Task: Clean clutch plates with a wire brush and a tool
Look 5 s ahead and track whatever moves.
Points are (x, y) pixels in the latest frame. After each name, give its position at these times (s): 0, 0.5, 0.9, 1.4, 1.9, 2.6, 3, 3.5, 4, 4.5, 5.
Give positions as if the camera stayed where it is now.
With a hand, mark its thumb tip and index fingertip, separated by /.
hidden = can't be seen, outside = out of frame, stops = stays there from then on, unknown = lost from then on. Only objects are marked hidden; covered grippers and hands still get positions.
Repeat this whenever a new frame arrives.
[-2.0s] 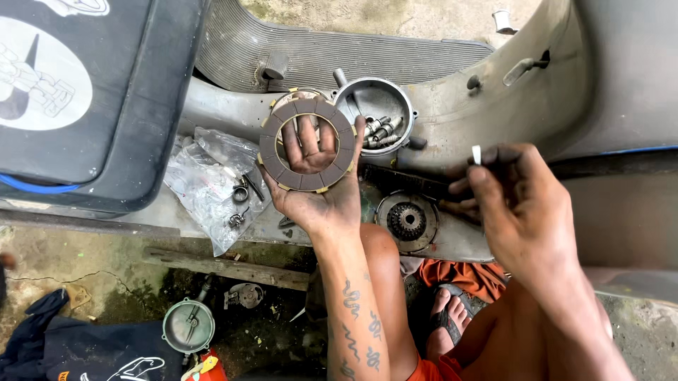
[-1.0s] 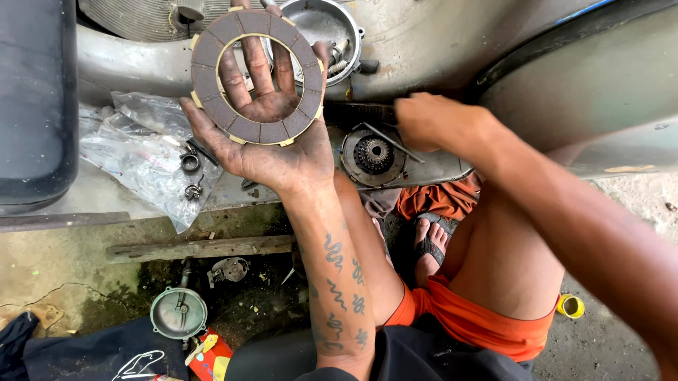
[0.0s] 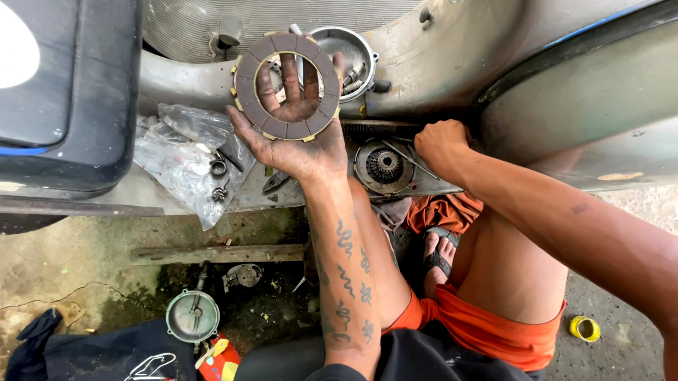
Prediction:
brown ring-shaped clutch friction plate: (287, 87) (284, 89) (307, 60) (295, 50) (314, 51) (331, 60) (352, 81) (349, 65) (347, 68) (361, 76) (399, 85)
wooden-handled wire brush: (394, 130) (394, 130) (394, 130) (394, 130) (367, 130) hidden outside outside outside outside outside
left hand: (232, 108)/(266, 74) (229, 109)/(262, 67) (255, 90)/(281, 61) (248, 93)/(270, 57) (270, 72)/(288, 61) (309, 90)/(322, 82) (354, 85)/(350, 63) (331, 92)/(344, 83) (319, 78)/(334, 94) (298, 102)/(316, 91) (391, 93)/(391, 66)
right hand: (440, 145)/(435, 157) (401, 124)/(403, 128) (391, 127)/(391, 130) (382, 130)/(376, 131) (376, 150)/(377, 129) (419, 66)/outside (411, 98)/(406, 34) (436, 99)/(446, 33) (389, 113)/(392, 50) (423, 95)/(433, 67) (434, 92)/(463, 54)

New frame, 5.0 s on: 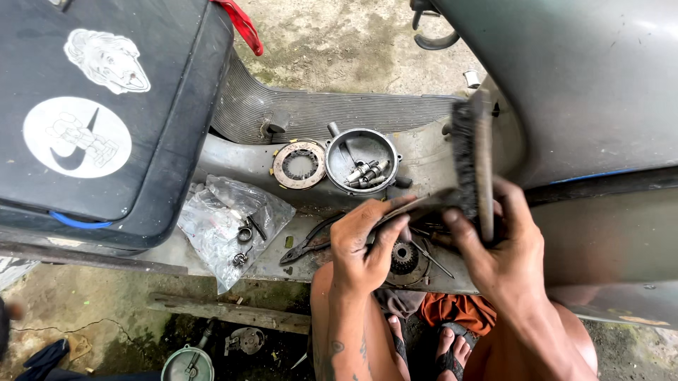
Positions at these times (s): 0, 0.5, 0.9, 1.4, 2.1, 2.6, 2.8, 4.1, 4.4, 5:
brown ring-shaped clutch friction plate: (415, 210) (387, 201) (380, 210) (422, 217) (394, 198) (414, 212) (404, 199) (397, 202) (394, 202) (405, 211)
wooden-handled wire brush: (476, 169) (392, 183) (467, 146) (487, 157) (373, 184) (485, 171) (460, 164) (401, 167) (404, 151) (468, 169)
left hand: (406, 220)/(407, 198) (390, 212)/(389, 203) (373, 223)/(378, 207) (405, 221)/(421, 213) (360, 205)/(381, 218) (390, 226)/(397, 206) (395, 217)/(394, 198) (373, 199)/(392, 194) (360, 202)/(378, 209) (382, 222)/(390, 204)
right hand: (447, 218)/(476, 187) (421, 232)/(422, 186) (469, 204)/(499, 145) (458, 201)/(467, 204) (412, 223)/(413, 176) (452, 213)/(466, 214) (460, 220)/(487, 179) (415, 221)/(420, 175) (411, 222)/(418, 175) (439, 209)/(452, 213)

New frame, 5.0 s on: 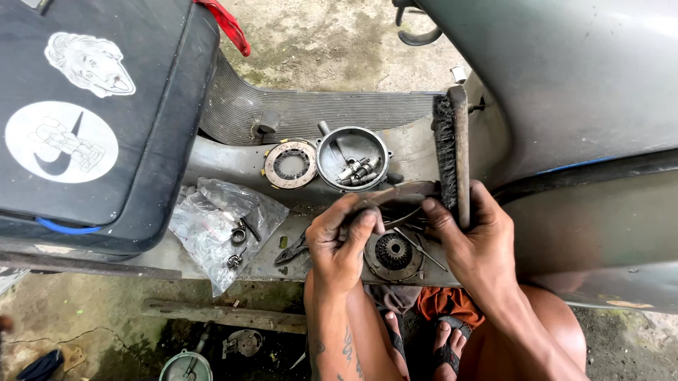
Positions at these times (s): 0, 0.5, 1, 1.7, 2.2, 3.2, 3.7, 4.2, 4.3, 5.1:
brown ring-shaped clutch friction plate: (394, 204) (387, 187) (410, 209) (373, 190) (407, 207) (417, 202) (391, 199) (375, 210) (378, 210) (383, 198)
wooden-handled wire brush: (453, 161) (379, 187) (486, 152) (413, 143) (485, 156) (489, 159) (407, 152) (390, 161) (429, 146) (418, 148)
left hand: (370, 215)/(378, 198) (382, 204)/(378, 187) (382, 217)/(392, 208) (348, 203)/(365, 193) (393, 222)/(400, 203) (382, 211)/(393, 199) (366, 195)/(387, 219) (343, 201)/(363, 228) (335, 208)/(358, 232) (361, 202)/(379, 206)
right hand: (428, 202)/(440, 205) (421, 216)/(424, 170) (444, 199)/(455, 195) (420, 197)/(438, 150) (444, 199)/(461, 202) (446, 198)/(462, 211) (419, 211)/(423, 161) (409, 217)/(407, 175) (425, 206)/(450, 149) (428, 204)/(434, 159)

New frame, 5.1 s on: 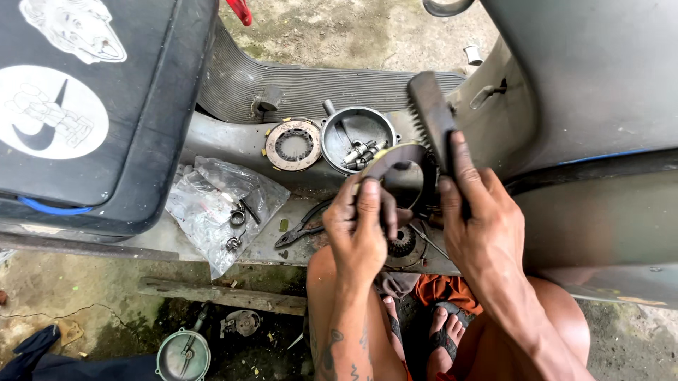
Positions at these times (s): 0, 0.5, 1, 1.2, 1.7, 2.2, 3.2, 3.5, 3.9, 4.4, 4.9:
brown ring-shaped clutch friction plate: (396, 185) (401, 201) (399, 196) (398, 179) (411, 206) (410, 189) (409, 199) (416, 204) (396, 188) (417, 198) (400, 194)
wooden-handled wire brush: (435, 132) (538, 161) (463, 166) (483, 132) (544, 161) (520, 174) (521, 170) (518, 165) (469, 164) (550, 167) (466, 154)
left hand: (373, 189)/(392, 194) (352, 213)/(374, 193) (407, 195)/(403, 181) (401, 195)/(397, 172) (374, 210)/(384, 197) (384, 185)/(404, 186) (359, 211)/(386, 199) (397, 205)/(406, 189) (394, 200)/(398, 180) (384, 207)/(401, 197) (384, 184)/(405, 197)
right hand: (442, 193)/(453, 145) (444, 209)/(460, 203) (453, 216)/(471, 157) (451, 198)/(469, 149) (453, 209)/(464, 192) (454, 215)/(480, 173) (444, 205)/(459, 202) (453, 196)/(473, 203) (446, 205)/(466, 155) (454, 202)/(471, 192) (445, 209)/(466, 148)

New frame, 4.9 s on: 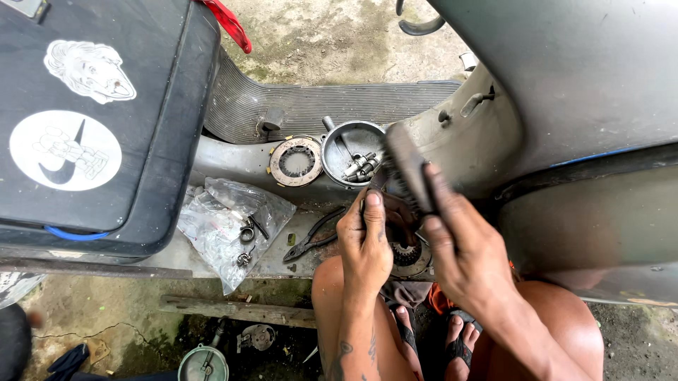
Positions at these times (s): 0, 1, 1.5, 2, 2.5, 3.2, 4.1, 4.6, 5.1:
brown ring-shaped clutch friction plate: (390, 206) (387, 207) (404, 221) (393, 213) (339, 202) (354, 223) (364, 225) (389, 210) (397, 207)
wooden-handled wire brush: (411, 175) (464, 164) (470, 175) (417, 184) (409, 224) (415, 218) stops
bent metal rod tool with flat tip: (424, 250) (424, 250) (424, 250) hidden hidden hidden (387, 212) (392, 224) (388, 211)
left hand: (373, 197)/(396, 208) (353, 202)/(387, 213) (372, 201)/(394, 209) (367, 199)/(381, 218) (308, 203)/(331, 213) (312, 218)/(336, 232) (335, 213)/(347, 187) (361, 208)/(375, 184) (363, 207)/(378, 183)
right hand: (435, 218)/(451, 158) (453, 202)/(483, 154) (435, 209)/(454, 209) (429, 219)/(446, 167) (415, 239)/(406, 209) (436, 257)/(434, 255) (406, 229)/(407, 207) (403, 245)/(407, 213) (407, 241)/(401, 217)

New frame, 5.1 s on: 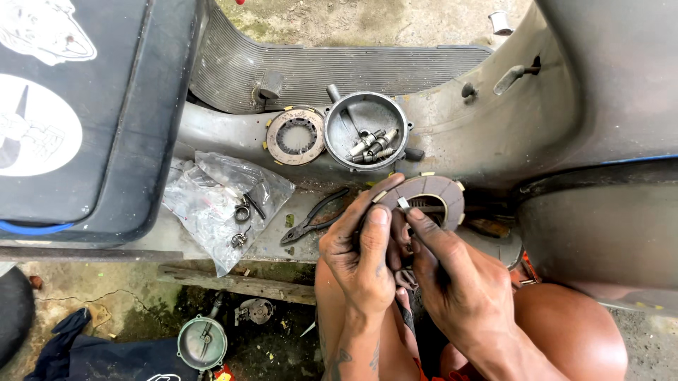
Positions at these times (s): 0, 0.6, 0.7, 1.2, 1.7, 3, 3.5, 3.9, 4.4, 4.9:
brown ring-shaped clutch friction plate: (420, 212) (427, 216) (421, 215) (421, 215) (419, 214) (413, 216) (415, 213) (414, 211) (418, 223) (435, 216)
bent metal rod tool with flat tip: (408, 214) (414, 208) (408, 214) (408, 211) (409, 211) (401, 214) (406, 209) (405, 199) (488, 200) (450, 231)
left hand: (378, 211)/(397, 179) (387, 215)/(405, 185) (380, 213)/(399, 183) (381, 213)/(401, 183) (382, 214)/(400, 183) (374, 212)/(397, 185) (380, 212)/(395, 182) (381, 210)/(395, 182) (367, 219)/(386, 188) (402, 207)/(411, 212)
right hand: (425, 245)/(420, 217) (429, 242)/(426, 214) (426, 246)/(419, 217) (425, 242)/(417, 215) (427, 243)/(417, 215) (423, 244)/(412, 220) (424, 241)/(415, 214) (421, 235)/(412, 207) (478, 212)/(466, 212) (451, 244)/(469, 200)

